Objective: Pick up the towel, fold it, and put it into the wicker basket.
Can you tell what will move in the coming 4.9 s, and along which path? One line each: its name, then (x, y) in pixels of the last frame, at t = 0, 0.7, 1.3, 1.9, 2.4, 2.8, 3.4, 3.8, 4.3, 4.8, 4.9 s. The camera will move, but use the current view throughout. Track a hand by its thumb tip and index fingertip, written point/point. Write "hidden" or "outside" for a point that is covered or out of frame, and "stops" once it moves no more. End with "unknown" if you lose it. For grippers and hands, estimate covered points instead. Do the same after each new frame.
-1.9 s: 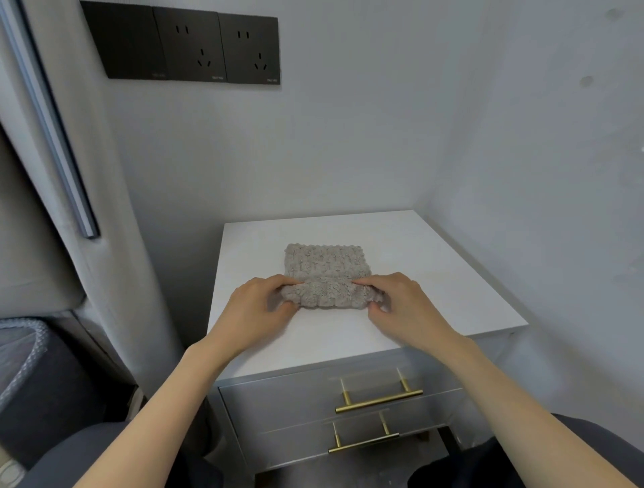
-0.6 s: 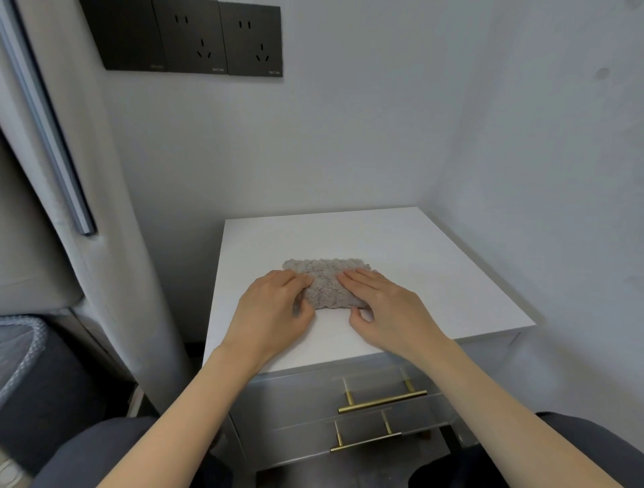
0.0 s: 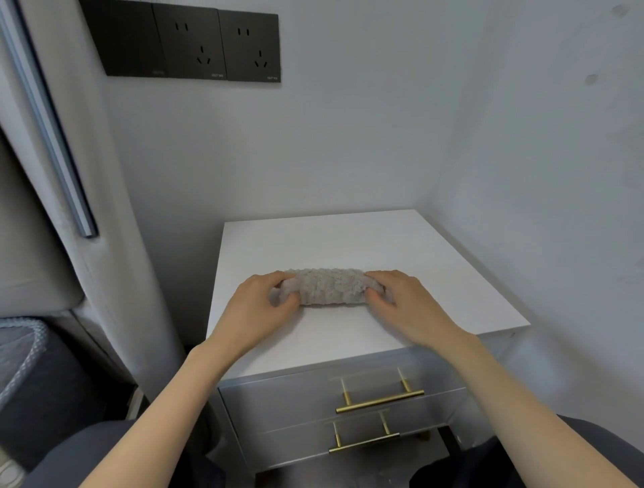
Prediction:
grey textured towel: (329, 287) (327, 295) (326, 296) (389, 295) outside outside outside outside outside outside outside
left hand: (296, 292)/(301, 284) (296, 281)/(281, 305) (303, 284)/(296, 286) (354, 262)/(344, 264) (572, 325)/(532, 317) outside outside outside outside outside outside
right hand: (365, 288)/(357, 289) (361, 286)/(358, 296) (361, 295)/(363, 296) (390, 296)/(387, 276) (613, 400)/(597, 369) outside outside outside outside outside outside

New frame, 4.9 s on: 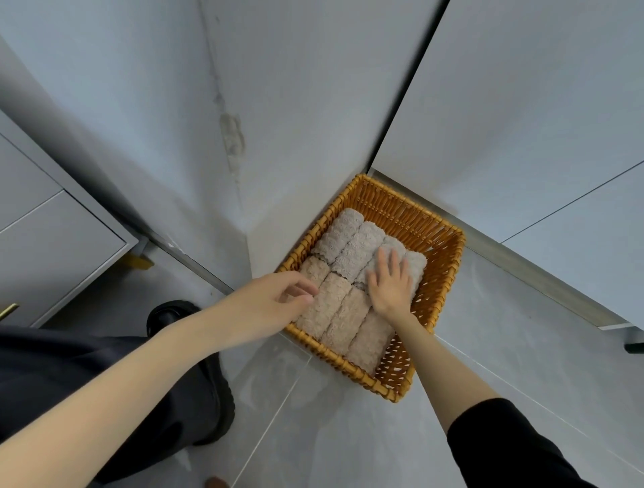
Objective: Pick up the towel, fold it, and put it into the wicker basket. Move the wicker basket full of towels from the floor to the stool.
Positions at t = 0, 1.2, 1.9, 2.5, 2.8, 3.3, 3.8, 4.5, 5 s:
left hand: (316, 295)/(326, 292) (127, 235)/(163, 210) unknown
right hand: (372, 268)/(383, 248) (249, 304)/(226, 288) unknown

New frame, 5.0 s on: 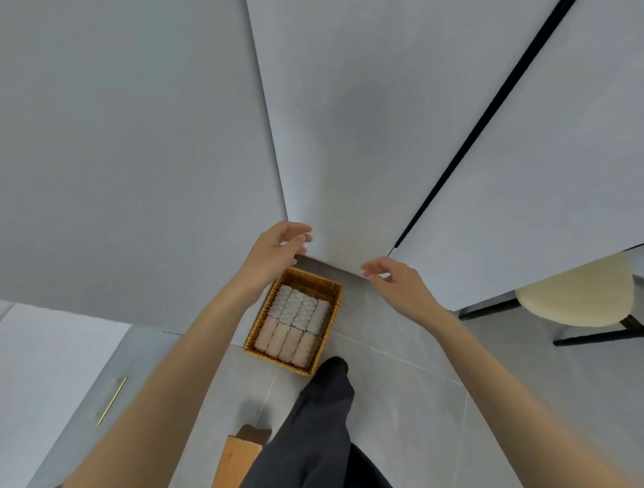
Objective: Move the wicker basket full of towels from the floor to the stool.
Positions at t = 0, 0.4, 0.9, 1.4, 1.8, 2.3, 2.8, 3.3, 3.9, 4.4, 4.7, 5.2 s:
grey textured towel: (318, 317) (318, 317) (318, 317) (318, 317) (318, 317) (330, 318) (337, 314) (379, 350) (491, 425) (613, 433) outside outside
wicker basket of rolled towels: (294, 320) (294, 320) (294, 320) (294, 320) (296, 322) (304, 319) (305, 316) (342, 349) (450, 409) (574, 411) (629, 402) (640, 332)
left hand: (300, 232)/(312, 225) (267, 248)/(274, 242) (269, 325)/(267, 322) (279, 355)/(265, 362) (279, 361)/(263, 363) (281, 367)/(266, 367) (273, 387)/(252, 389) (301, 434)/(276, 434) (389, 485)/(363, 473) (524, 477)/(495, 458) (590, 465)/(558, 455) (608, 382)/(582, 383)
right hand: (371, 271)/(361, 266) (334, 249)/(326, 249) (324, 273)/(319, 269) (319, 287)/(314, 280) (311, 277)/(309, 272) (326, 271)/(321, 269) (329, 253)/(324, 251) (381, 277)/(373, 269) (521, 341)/(511, 328) outside outside outside

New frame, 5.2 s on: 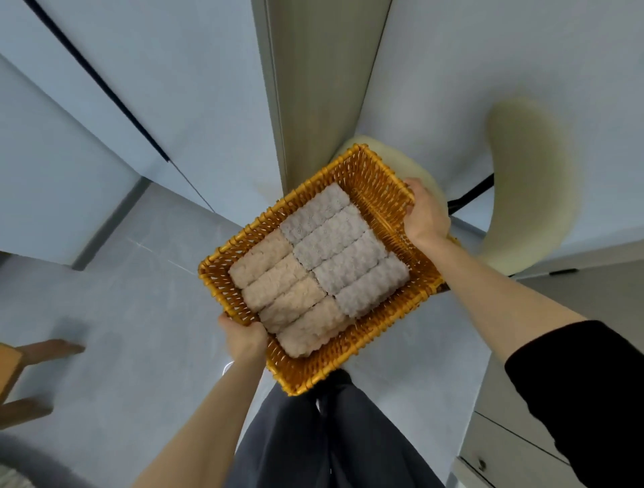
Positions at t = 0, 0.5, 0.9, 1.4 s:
grey textured towel: (372, 286) (415, 217) (417, 193) (414, 189)
wicker basket of rolled towels: (327, 269) (378, 208) (385, 187) (382, 184)
left hand: (253, 312)/(234, 312) (323, 267)/(304, 268) (345, 242)/(328, 243) (355, 234)/(341, 239)
right hand: (418, 205)/(406, 179) (435, 139)/(424, 123) (431, 130)/(417, 112) (420, 137)/(415, 113)

